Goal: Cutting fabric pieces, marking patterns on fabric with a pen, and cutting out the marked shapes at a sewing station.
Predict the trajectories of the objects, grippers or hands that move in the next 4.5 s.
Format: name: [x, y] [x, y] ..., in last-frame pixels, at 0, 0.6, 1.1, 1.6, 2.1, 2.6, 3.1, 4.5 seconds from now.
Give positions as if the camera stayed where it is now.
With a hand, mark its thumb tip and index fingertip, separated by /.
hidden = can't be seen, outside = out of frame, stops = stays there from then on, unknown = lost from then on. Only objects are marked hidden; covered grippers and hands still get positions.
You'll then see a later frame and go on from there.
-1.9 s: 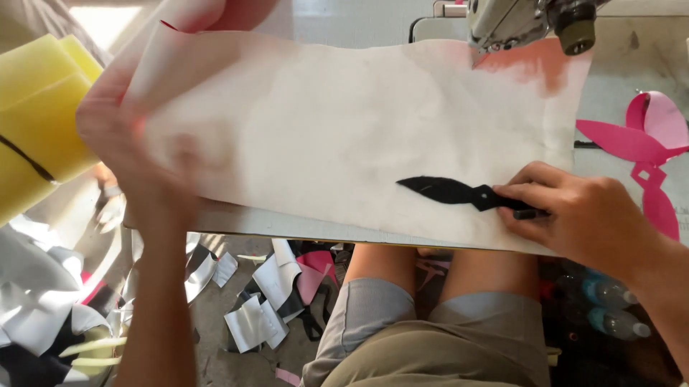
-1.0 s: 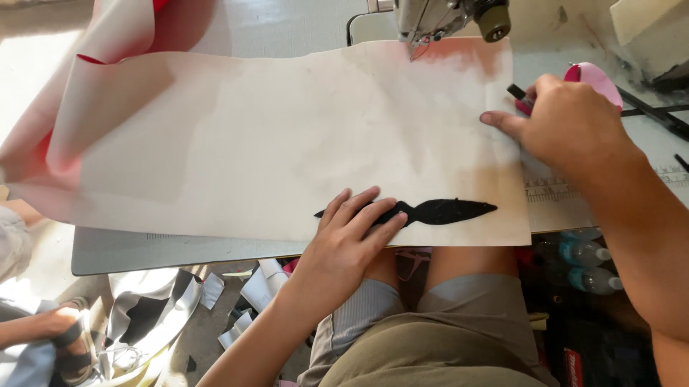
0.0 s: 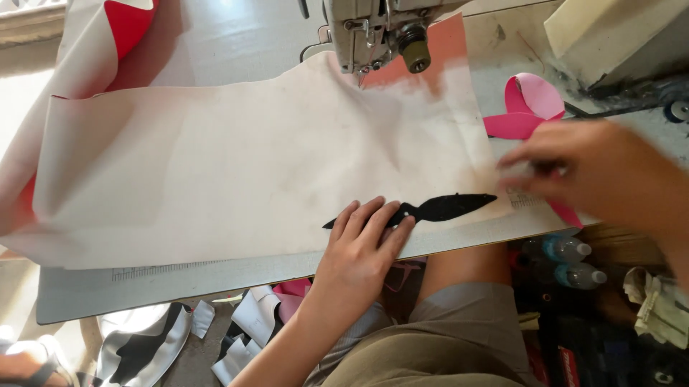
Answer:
ballpoint pen with black end: [547, 168] [520, 187] [530, 155] [495, 184] [494, 179] [366, 176] [461, 171] [462, 228]
left hand: [389, 233]/[407, 220] [439, 255]/[413, 218] [399, 252]/[416, 220] [394, 252]/[414, 220] [394, 247]/[426, 219] [404, 240]/[426, 212] [393, 239]/[434, 213] [378, 205]/[434, 222]
right hand: [507, 188]/[503, 169] [492, 209]/[494, 192] [509, 139]/[466, 156] [485, 203]/[474, 207] [476, 211]/[454, 182] [336, 197]/[345, 212] [425, 187]/[437, 199] [437, 235]/[426, 232]

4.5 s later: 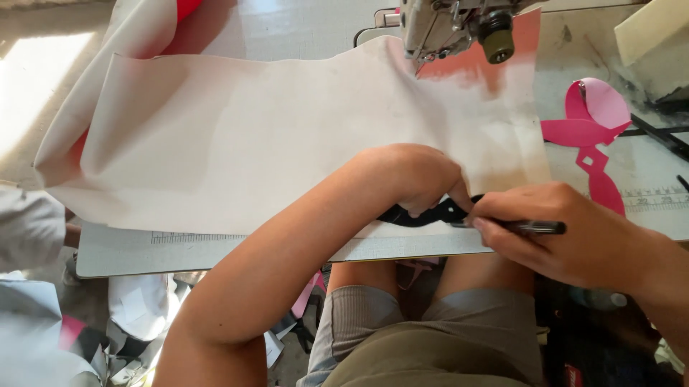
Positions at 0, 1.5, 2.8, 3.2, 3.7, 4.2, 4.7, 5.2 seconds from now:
black bow-shaped template: [448, 211] [321, 193] [334, 214] [333, 218] [335, 218] [340, 219] [332, 223] [334, 227]
ballpoint pen with black end: [511, 227] [387, 197] [460, 188] [432, 184] [435, 183] [324, 165] [417, 213] [407, 192]
left hand: [417, 197]/[471, 221] [328, 232]/[335, 214] [333, 222]/[335, 200] [336, 225]/[337, 203] [367, 265]/[341, 223] [365, 262]/[347, 227] [354, 255]/[344, 230] [320, 262]/[345, 228]
right hand: [484, 232]/[471, 227] [370, 220]/[385, 214] [430, 215]/[439, 217] [410, 218]/[422, 219] [417, 217]/[412, 217] [299, 185]/[306, 186] [402, 225]/[398, 231] [387, 201]/[357, 186]

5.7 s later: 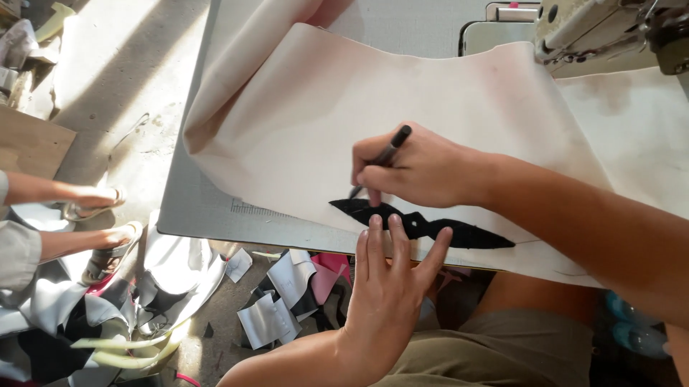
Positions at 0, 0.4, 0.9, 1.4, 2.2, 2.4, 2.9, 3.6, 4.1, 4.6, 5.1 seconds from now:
white fabric sheet with red reverse: [415, 124] [415, 124] [415, 124] [415, 124] [415, 124] [415, 124] [397, 136] [396, 152] stops
black bow-shaped template: [415, 225] [414, 225] [413, 222] [377, 211] [418, 223] [417, 225] [408, 220] [489, 203] [486, 216] [486, 218] [492, 219]
ballpoint pen with black end: [380, 162] [462, 189] [580, 240] [435, 242] [484, 232] [571, 239] [468, 205] [569, 178] [625, 213] [626, 215] [688, 203]
left hand: [412, 256]/[448, 229] [407, 258]/[446, 229] [403, 265]/[444, 226] [398, 209]/[401, 214] [399, 211]/[439, 230] [411, 215]/[436, 230] [206, 92]/[202, 72] [407, 182]/[436, 151] [456, 215]/[472, 204] [454, 217]/[470, 205] [535, 290]/[521, 230]
right hand: [369, 176]/[362, 192] [443, 195]/[446, 214] [543, 241]/[542, 257] [408, 249]/[394, 238] [467, 230]/[498, 249] [537, 244]/[536, 252] [446, 243]/[462, 233] [537, 216]/[565, 215] [585, 245]/[608, 245] [584, 251]/[607, 247] [687, 207]/[607, 171]

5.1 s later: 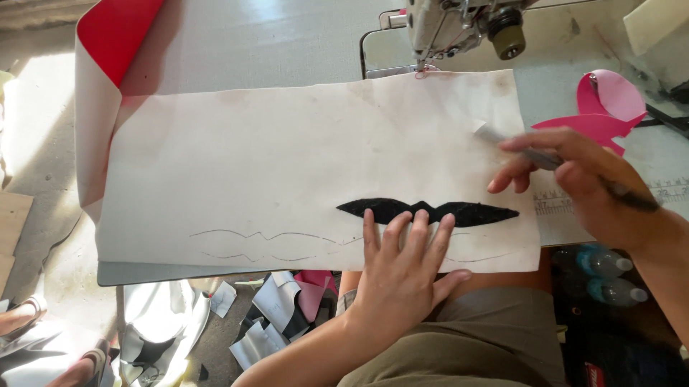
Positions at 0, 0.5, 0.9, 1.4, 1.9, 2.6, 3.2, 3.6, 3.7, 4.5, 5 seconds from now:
white fabric sheet with red reverse: [312, 172] [312, 172] [312, 172] [312, 172] [312, 172] [312, 172] [317, 159] [360, 152] [372, 153] [357, 154] [357, 154]
black bow-shaped template: [422, 212] [428, 212] [424, 211] [424, 211] [383, 207] [430, 212] [341, 192] [337, 188] [366, 187] [375, 196] [376, 198]
ballpoint pen with black end: [565, 169] [381, 151] [460, 172] [563, 191] [427, 232] [486, 215] [567, 158] [659, 147] [677, 156] [472, 160] [473, 160]
left hand: [472, 271]/[448, 218] [468, 275]/[453, 217] [465, 278]/[453, 218] [473, 274]/[450, 215] [401, 206]/[413, 216] [401, 205]/[448, 218] [319, 202]/[351, 187] [319, 206]/[331, 191] [349, 206]/[366, 195] [364, 216]/[379, 200] [407, 247]/[382, 199]
right hand: [560, 173]/[502, 151] [358, 170]/[363, 178] [438, 189]/[446, 194] [524, 199]/[520, 200] [403, 243]/[390, 231] [458, 227]/[458, 232] [498, 194]/[540, 181] [611, 140]/[647, 144] [625, 147]/[667, 142] [469, 181]/[480, 192] [454, 196]/[455, 187]

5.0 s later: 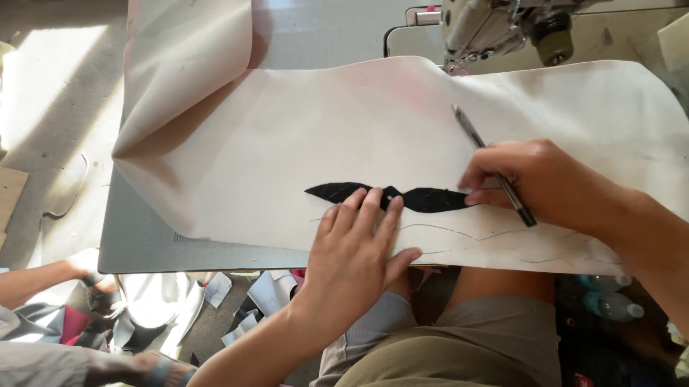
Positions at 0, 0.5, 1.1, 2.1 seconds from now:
black bow-shaped template: [390, 197] [391, 195] [390, 196] [356, 187]
ballpoint pen with black end: [493, 164] [346, 130] [426, 153] [382, 209]
left hand: [419, 249]/[397, 198] [434, 256]/[416, 199] [432, 253]/[413, 199] [373, 185]/[388, 178]
right hand: [470, 200]/[472, 191] [304, 141]/[332, 164] [392, 160]/[436, 168] [364, 205]/[388, 215]

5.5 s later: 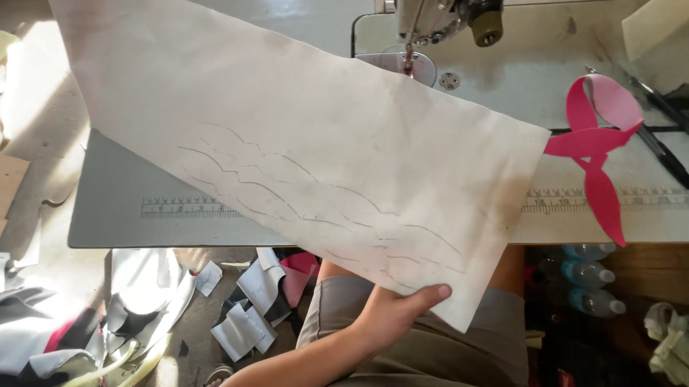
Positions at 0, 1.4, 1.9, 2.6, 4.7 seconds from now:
white fabric sheet with red reverse: [301, 151] [309, 176] [333, 174] [337, 140] hidden
scissors with maroon handles: hidden [504, 313] [472, 288] [474, 307] [519, 268]
left hand: [445, 287]/[441, 264] [474, 367]/[467, 364] [493, 383]/[508, 334] [401, 313]/[398, 285] unknown
right hand: outside/[660, 264] [498, 347]/[464, 299] [466, 315]/[453, 300] [470, 347]/[446, 296] [534, 303]/[487, 281]

